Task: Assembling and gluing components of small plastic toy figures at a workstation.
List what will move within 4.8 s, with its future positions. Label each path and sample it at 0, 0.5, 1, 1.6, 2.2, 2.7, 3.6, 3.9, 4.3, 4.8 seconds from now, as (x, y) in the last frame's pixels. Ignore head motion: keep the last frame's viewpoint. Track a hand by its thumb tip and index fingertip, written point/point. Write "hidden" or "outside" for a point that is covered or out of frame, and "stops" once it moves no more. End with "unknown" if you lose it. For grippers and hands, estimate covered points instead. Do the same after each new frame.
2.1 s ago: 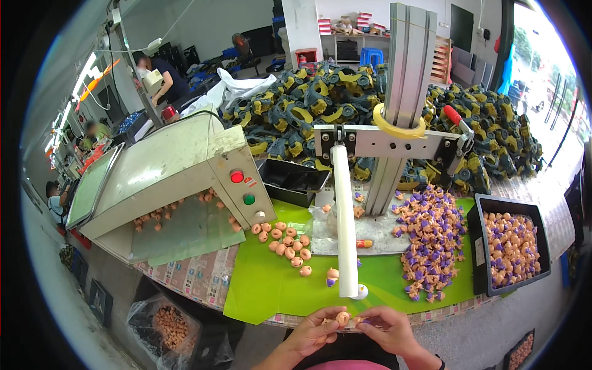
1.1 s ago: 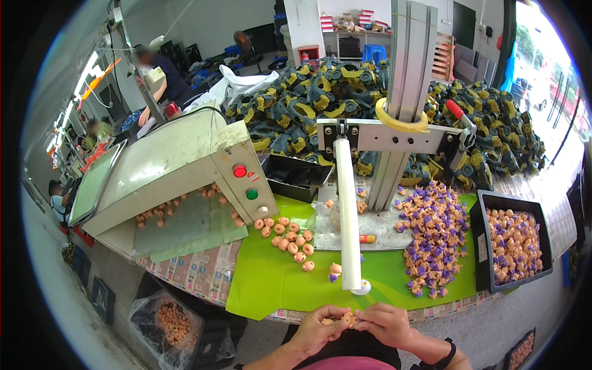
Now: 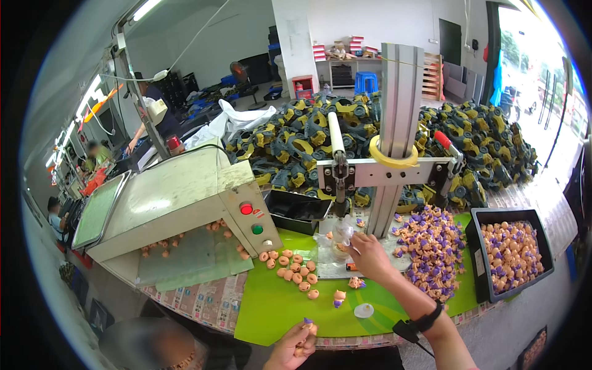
white press lever handle: (336, 135) (336, 135) (336, 135) (336, 135) (354, 131) (349, 241) stops
small white glue bottle: (364, 311) (364, 311) (364, 311) (364, 311) (364, 311) (364, 311) (376, 322) (380, 328) stops
peach toy figure head: (311, 329) (297, 320) (337, 259) (343, 250) hidden hidden hidden hidden hidden hidden
purple and peach toy body: (307, 322) (286, 315) (328, 252) (338, 244) hidden hidden hidden hidden hidden hidden
assembled peach and purple toy figure: (344, 247) (491, 245) hidden hidden hidden hidden hidden hidden hidden hidden
left hand: (309, 328)/(311, 328) (286, 317)/(292, 316) (336, 258)/(332, 258) (344, 251)/(337, 243) (344, 249)/(338, 242) (329, 269)/(326, 260) (325, 321)/(333, 313) (334, 325)/(340, 314) stops
right hand: (355, 249)/(352, 244) (493, 250)/(496, 244) (475, 265)/(477, 257) (401, 270)/(399, 264) (323, 179)/(337, 117) (345, 304)/(342, 271) (366, 330)/(375, 313) (368, 336)/(383, 324) stops

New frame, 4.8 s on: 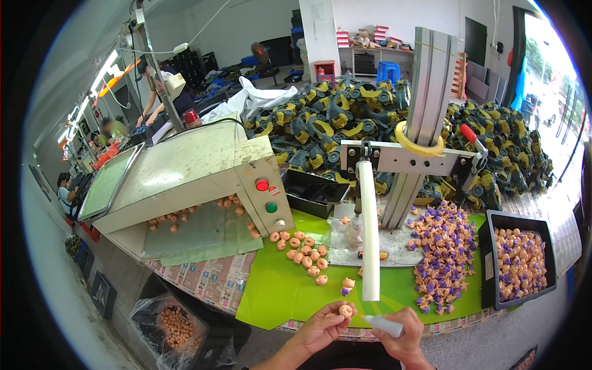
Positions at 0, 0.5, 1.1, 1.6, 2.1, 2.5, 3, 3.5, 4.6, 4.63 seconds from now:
white press lever handle: (370, 230) (370, 230) (370, 230) (370, 230) (370, 230) (370, 230) (387, 140) (361, 115) stops
small white glue bottle: (386, 326) (386, 308) (370, 301) stops
peach toy figure head: hidden hidden hidden hidden hidden hidden hidden (357, 234) (407, 281) (406, 282)
peach toy figure head: (345, 311) (338, 310) (334, 312) (341, 314) (354, 323) (355, 327) (333, 320) (315, 323) (327, 312) (327, 312)
purple and peach toy body: hidden hidden hidden (399, 294) (364, 324) (363, 327) (340, 314) (320, 316) (332, 305) (332, 305)
left hand: (340, 316)/(345, 305) (335, 317)/(333, 305) (328, 321)/(329, 307) (334, 320)/(339, 307) (346, 327)/(354, 316) (352, 331)/(355, 321) (329, 322)/(334, 315) (312, 323)/(314, 318) (322, 312)/(324, 307) (322, 312)/(324, 307)
right hand: (372, 330)/(387, 321) (376, 312)/(390, 298) (411, 261)/(407, 248) (398, 292)/(396, 284) (367, 328)/(369, 319) (368, 329)/(368, 321) (354, 226)/(349, 188) (382, 238)/(380, 226) (408, 289)/(412, 280) (409, 290)/(411, 280)

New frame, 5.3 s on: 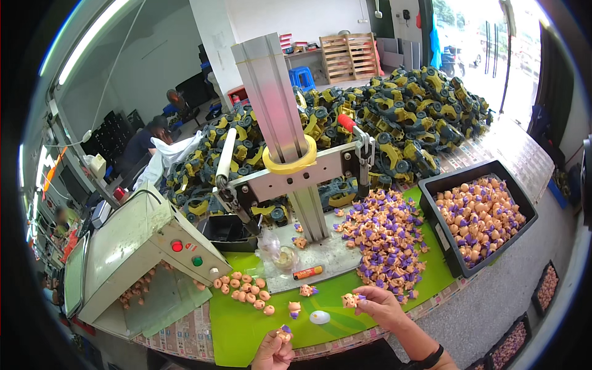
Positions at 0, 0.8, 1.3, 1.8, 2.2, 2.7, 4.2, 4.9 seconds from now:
peach toy figure head: (349, 301) (352, 316) (356, 322) (358, 325) (355, 322) (356, 321) (357, 322) (361, 312)
purple and peach toy body: (359, 298) (360, 311) (361, 314) (360, 316) (357, 313) (355, 312) (348, 320) (353, 311)
peach toy figure head: (283, 336) (282, 336) (281, 335) (282, 334) (283, 334) (284, 336) (263, 332) (260, 329)
purple and peach toy body: (286, 328) (284, 329) (284, 328) (284, 327) (285, 327) (284, 328) (267, 327) (260, 323)
left hand: (278, 338)/(282, 332) (276, 336)/(280, 332) (276, 336)/(281, 332) (277, 336)/(281, 330) (278, 337)/(281, 330) (278, 337)/(282, 332) (266, 334)/(264, 327) (266, 330)/(264, 323)
right hand: (360, 303)/(353, 292) (359, 314)/(352, 307) (369, 314)/(351, 313) (373, 312)/(353, 316) (361, 310)/(352, 310) (368, 307)/(348, 311) (348, 329)/(353, 314) (354, 319)/(358, 308)

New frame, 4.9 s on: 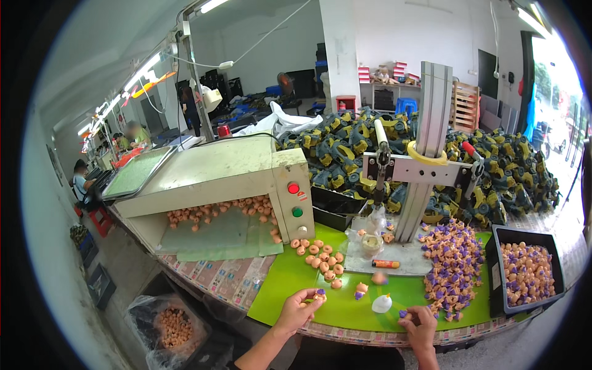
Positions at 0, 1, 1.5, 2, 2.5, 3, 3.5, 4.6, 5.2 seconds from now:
peach toy figure head: (410, 317) (409, 312) (408, 309) (414, 299) stops
purple and peach toy body: (403, 314) (398, 311) (403, 304) (407, 298) stops
peach toy figure head: (319, 297) (320, 295) (320, 295) (320, 295) (320, 295) (320, 295) (317, 294) (364, 245) (368, 243)
left hand: (322, 301)/(321, 294) (311, 301)/(307, 290) (357, 248)/(353, 240) (348, 229)/(349, 225) (350, 239)/(347, 233) (318, 297)/(317, 280) (319, 297)/(314, 289) (369, 240)/(366, 240) (365, 246)/(361, 240)
right hand: (400, 322)/(410, 312) (399, 309)/(407, 308) (411, 308)/(416, 305) (414, 312)/(415, 309) (433, 313)/(421, 312) (417, 314)/(417, 313) stops

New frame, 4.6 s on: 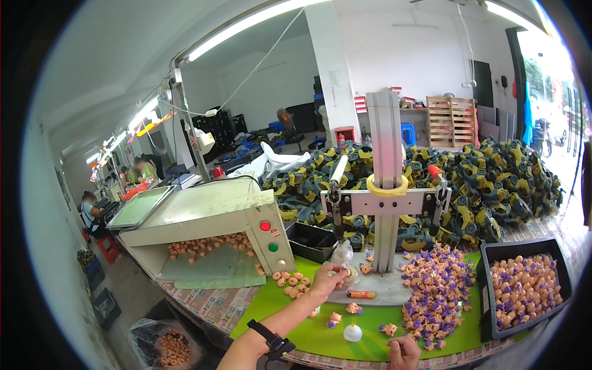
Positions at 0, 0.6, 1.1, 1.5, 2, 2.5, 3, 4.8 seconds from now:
white press lever handle: (339, 170) (339, 170) (339, 170) (332, 140) (325, 241) (324, 242) (327, 250) hidden
left hand: (347, 271)/(346, 271) (345, 277)/(341, 271) (325, 158)/(326, 171) (342, 158)/(340, 164) (346, 232)/(342, 224) (347, 232)/(342, 224) (343, 259)/(334, 220) (248, 337)/(243, 334)
right hand: (397, 342)/(395, 342) (395, 343)/(394, 341) (394, 342)/(394, 341) (393, 343)/(393, 341) (392, 342)/(391, 344) (390, 341)/(391, 342) (396, 355)/(376, 356) (267, 366)/outside

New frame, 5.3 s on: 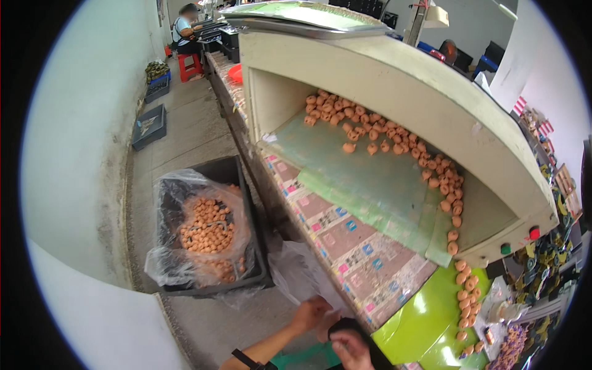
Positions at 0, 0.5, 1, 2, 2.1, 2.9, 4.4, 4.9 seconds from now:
translucent plastic bag: (301, 276) (317, 325) (328, 336) hidden hidden hidden (317, 344) (314, 338)
left hand: (325, 310)/(329, 307) outside outside (327, 342)/(323, 330) (328, 346)/(322, 333) (326, 346)/(324, 325) outside/(344, 360) (341, 355)/(341, 348)
right hand: (334, 342)/(333, 337) (340, 318)/(343, 313) (328, 334)/(327, 325) (355, 340)/(352, 330) (356, 340)/(352, 331) (342, 347)/(337, 337) outside outside

